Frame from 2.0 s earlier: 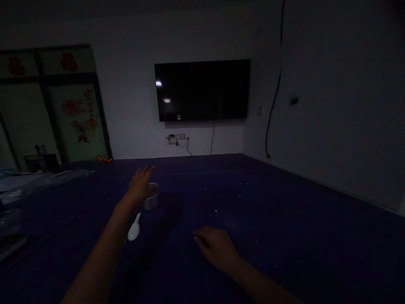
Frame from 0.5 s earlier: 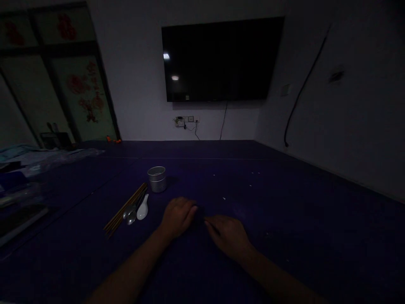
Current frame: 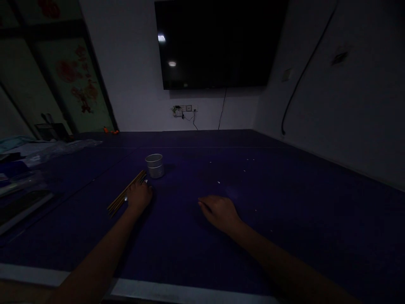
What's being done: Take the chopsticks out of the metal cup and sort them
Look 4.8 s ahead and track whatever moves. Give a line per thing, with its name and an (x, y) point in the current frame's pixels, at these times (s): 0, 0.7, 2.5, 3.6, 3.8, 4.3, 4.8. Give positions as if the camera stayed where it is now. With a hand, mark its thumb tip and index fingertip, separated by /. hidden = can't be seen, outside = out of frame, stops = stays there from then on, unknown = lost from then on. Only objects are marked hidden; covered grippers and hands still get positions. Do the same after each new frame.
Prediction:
bunch of metal spoons: (128, 197) (131, 197) (138, 195) stops

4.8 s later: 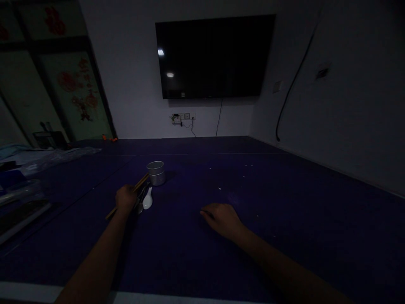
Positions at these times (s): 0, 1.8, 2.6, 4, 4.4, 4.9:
bundle of wooden chopsticks: (128, 196) hidden (173, 184) (184, 207) stops
right hand: (202, 213)/(201, 214) (202, 213)/(200, 214) (201, 212)/(197, 205) (188, 225)/(187, 223) (189, 222)/(186, 214) (188, 223)/(184, 216)

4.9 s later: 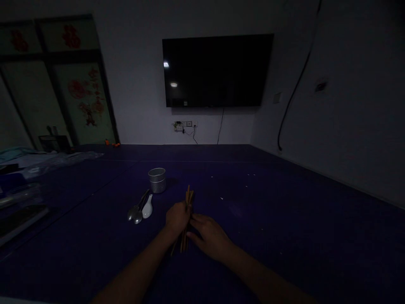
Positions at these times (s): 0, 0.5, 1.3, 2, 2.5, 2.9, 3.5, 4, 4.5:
left hand: (190, 206)/(187, 209) (186, 204)/(184, 200) (185, 207)/(181, 209) (186, 207)/(184, 210) stops

